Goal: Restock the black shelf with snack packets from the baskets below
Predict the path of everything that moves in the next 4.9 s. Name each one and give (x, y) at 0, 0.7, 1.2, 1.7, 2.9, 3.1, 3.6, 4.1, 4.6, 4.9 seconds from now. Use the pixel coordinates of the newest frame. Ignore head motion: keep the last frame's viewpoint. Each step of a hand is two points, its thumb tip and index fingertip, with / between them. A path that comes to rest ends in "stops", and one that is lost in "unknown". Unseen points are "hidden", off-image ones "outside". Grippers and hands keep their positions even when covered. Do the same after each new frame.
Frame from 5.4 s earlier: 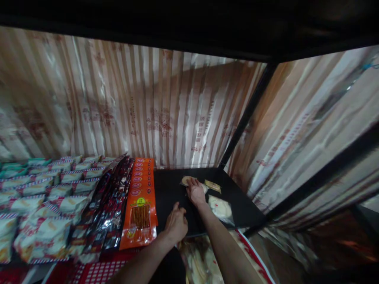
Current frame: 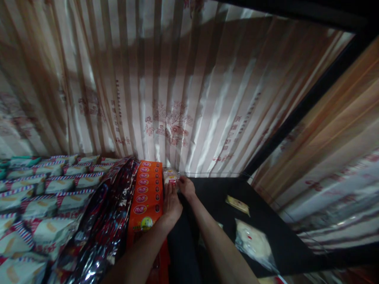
round white cake packet with red label: (210, 234) (213, 239) (228, 279) (222, 257) (177, 191) (176, 191) (174, 191) (172, 187) (170, 185) (170, 185)
left hand: (173, 200)/(175, 185) (198, 223)/(202, 210) (219, 283)/(230, 266) (205, 238)/(213, 237) (173, 198)/(174, 185) (172, 200)/(175, 189) (171, 204)/(173, 192) (172, 208)/(176, 193) stops
right hand: (178, 181)/(177, 181) (201, 201)/(196, 199) (235, 269)/(219, 255) (224, 249)/(217, 232) (182, 194)/(182, 194) (181, 192)/(181, 192) (179, 191)/(180, 192) (181, 183)/(183, 181) (180, 175)/(175, 175) (179, 174)/(175, 175)

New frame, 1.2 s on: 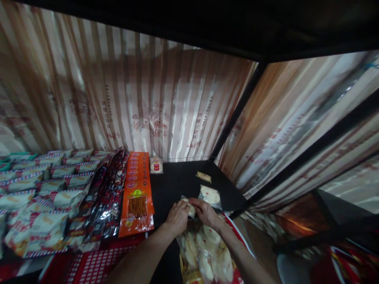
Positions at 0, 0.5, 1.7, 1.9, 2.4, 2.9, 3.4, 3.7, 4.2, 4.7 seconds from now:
round white cake packet with red label: (188, 208) (185, 196) (160, 168) (160, 169) (158, 169) (157, 167) stops
left hand: (185, 215)/(193, 207) (178, 193)/(184, 192) (158, 174)/(159, 166) (157, 176)/(159, 169) (157, 178)/(158, 172) (157, 181)/(160, 171) stops
right hand: (196, 207)/(187, 203) (188, 195)/(186, 188) (165, 172)/(165, 173) (164, 171)/(164, 172) (163, 171)/(163, 172) (164, 164)/(166, 164) (163, 158)/(160, 160) (162, 158)/(160, 160) unknown

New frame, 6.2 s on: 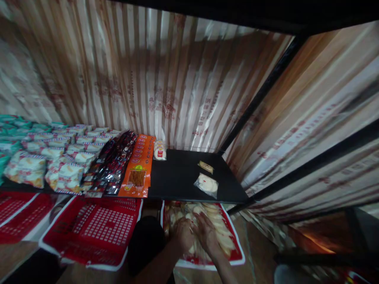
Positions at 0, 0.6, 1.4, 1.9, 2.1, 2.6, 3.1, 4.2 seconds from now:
round white cake packet with red label: hidden hidden (240, 270) (216, 235) (212, 228) (186, 186) (167, 162) (162, 157)
left hand: (189, 231)/(193, 224) (204, 242)/(192, 219) unknown
right hand: (194, 225)/(193, 215) (210, 232)/(201, 226) (244, 253)/(235, 249) (222, 226)/(221, 230) (218, 219)/(218, 223) (191, 186)/(189, 182) (169, 161)/(168, 159) (166, 156)/(165, 154)

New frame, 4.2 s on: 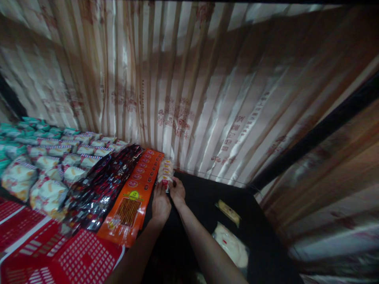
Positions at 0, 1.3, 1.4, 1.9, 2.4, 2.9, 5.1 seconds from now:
round white cake packet with red label: (231, 247) (219, 245) (218, 251) (202, 229) (186, 212) (167, 191) (163, 186)
left hand: (163, 195)/(165, 184) (213, 265)/(214, 251) (208, 257)/(212, 249) (195, 227)/(199, 226) (183, 204)/(184, 199) (161, 206)/(165, 192) (165, 205)/(172, 194)
right hand: (171, 182)/(171, 178) (243, 263)/(234, 245) (239, 260)/(231, 240) (216, 240)/(215, 217) (190, 213)/(190, 214) (170, 191)/(169, 193) (188, 178)/(183, 174)

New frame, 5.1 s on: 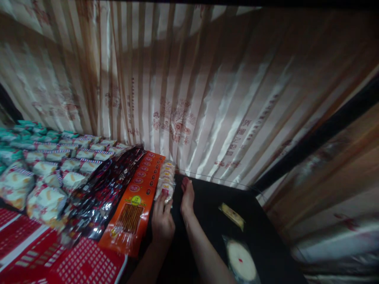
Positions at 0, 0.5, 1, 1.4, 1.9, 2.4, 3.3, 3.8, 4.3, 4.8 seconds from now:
round white cake packet with red label: hidden hidden hidden outside outside outside (165, 218) (163, 203) stops
right hand: (191, 183)/(185, 178) outside outside outside outside outside (170, 217)/(169, 215) (169, 204)/(169, 203) (169, 204)/(170, 199) (178, 225)/(176, 216)

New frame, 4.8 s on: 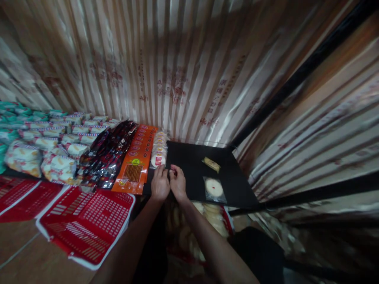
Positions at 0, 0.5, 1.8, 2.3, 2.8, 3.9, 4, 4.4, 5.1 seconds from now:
round white cake packet with red label: hidden hidden (206, 235) (203, 216) (192, 190) (182, 156) (182, 154) (179, 144) (174, 140)
left hand: (165, 176)/(168, 169) (192, 242)/(195, 239) (202, 253)/(207, 249) (188, 223)/(194, 223) (181, 188)/(185, 184) (178, 162)/(182, 154) (179, 160)/(183, 153) (181, 151)/(182, 146) (180, 146)/(178, 144)
right hand: (172, 171)/(170, 167) (214, 236)/(208, 227) (217, 233)/(216, 227) (211, 221)/(211, 205) (195, 197)/(195, 195) unknown

